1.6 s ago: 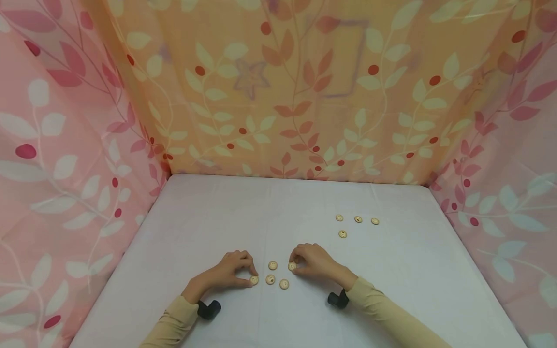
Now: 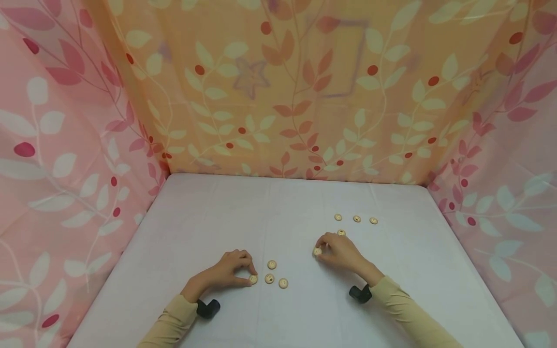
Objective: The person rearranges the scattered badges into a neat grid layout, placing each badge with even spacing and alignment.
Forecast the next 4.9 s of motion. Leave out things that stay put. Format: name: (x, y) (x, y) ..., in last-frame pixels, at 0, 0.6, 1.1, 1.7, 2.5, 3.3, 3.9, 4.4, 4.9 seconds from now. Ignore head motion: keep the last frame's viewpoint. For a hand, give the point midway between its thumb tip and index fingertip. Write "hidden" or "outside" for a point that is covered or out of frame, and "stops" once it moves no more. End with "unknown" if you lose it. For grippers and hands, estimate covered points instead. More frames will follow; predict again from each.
round cream badge: (317, 251) (333, 245) (347, 241) (360, 237) stops
right hand: (317, 254) (333, 248) (348, 244) (361, 239) (363, 237) (362, 237) (350, 243) (334, 249) (316, 257)

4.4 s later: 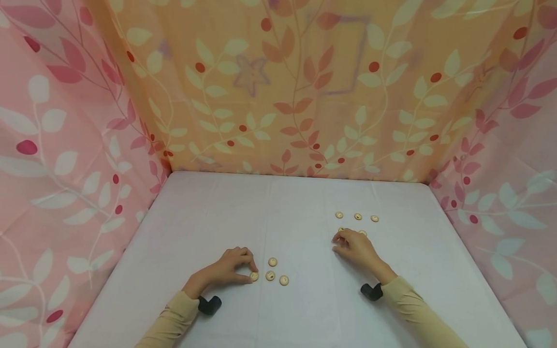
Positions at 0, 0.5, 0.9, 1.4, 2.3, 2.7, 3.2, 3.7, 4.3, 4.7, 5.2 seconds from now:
round cream badge: (284, 280) (284, 280) (284, 280) (284, 280) (284, 280) (284, 280) (283, 281) (287, 279) (302, 273) (317, 267) (335, 259)
right hand: (334, 247) (317, 254) (304, 261) (293, 271) (283, 284) (282, 285) (282, 284) (286, 281) (301, 276) (317, 270) (335, 262)

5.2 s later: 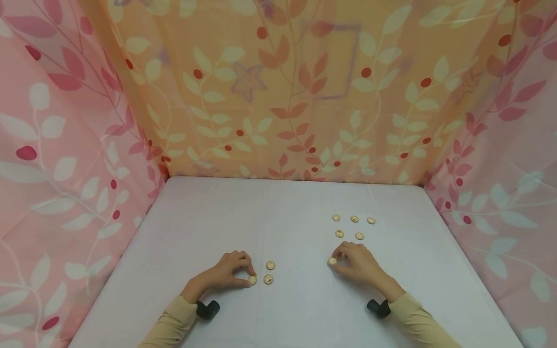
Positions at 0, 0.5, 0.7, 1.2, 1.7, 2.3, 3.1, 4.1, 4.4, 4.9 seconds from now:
round cream badge: (332, 261) (343, 255) (347, 254) (358, 250) (367, 245) (375, 239) (378, 237) (377, 238) (377, 238) hidden
right hand: (333, 264) (344, 258) (348, 257) (359, 252) (368, 248) (376, 241) (379, 240) (379, 240) (379, 239) (369, 236)

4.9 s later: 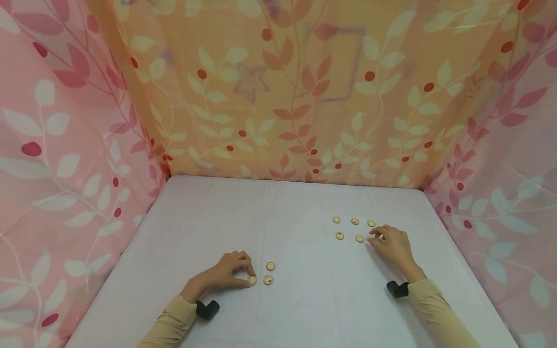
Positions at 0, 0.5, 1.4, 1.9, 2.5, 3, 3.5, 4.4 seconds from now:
right hand: (370, 238) (353, 237) (322, 241) (305, 245) (283, 258) (273, 265) (272, 268) (269, 270)

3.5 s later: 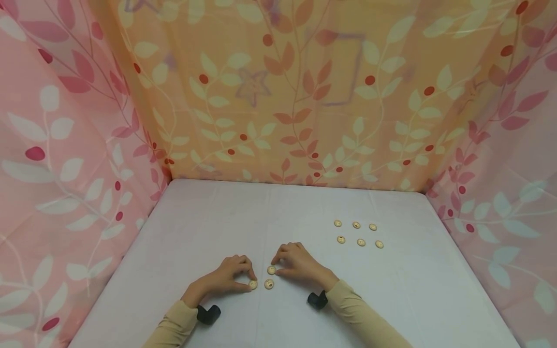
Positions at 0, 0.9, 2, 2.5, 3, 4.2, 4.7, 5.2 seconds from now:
round cream badge: (272, 270) (271, 270) (283, 266) (291, 263) (304, 261) (339, 259) (344, 259) (346, 258)
right hand: (273, 271) (270, 273) (281, 269) (290, 266) (304, 265) (339, 263) (344, 262) (346, 261)

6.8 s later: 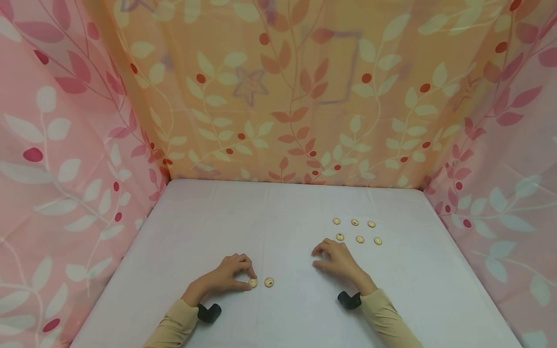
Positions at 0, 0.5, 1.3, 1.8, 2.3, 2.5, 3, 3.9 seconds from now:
round cream badge with dark mark: (269, 282) (269, 282) (269, 282) (269, 283) (271, 281) (275, 278) (285, 271) (303, 262)
right hand: (312, 261) (287, 270) (266, 283) (265, 289) (266, 287) (270, 284) (280, 276) (298, 265)

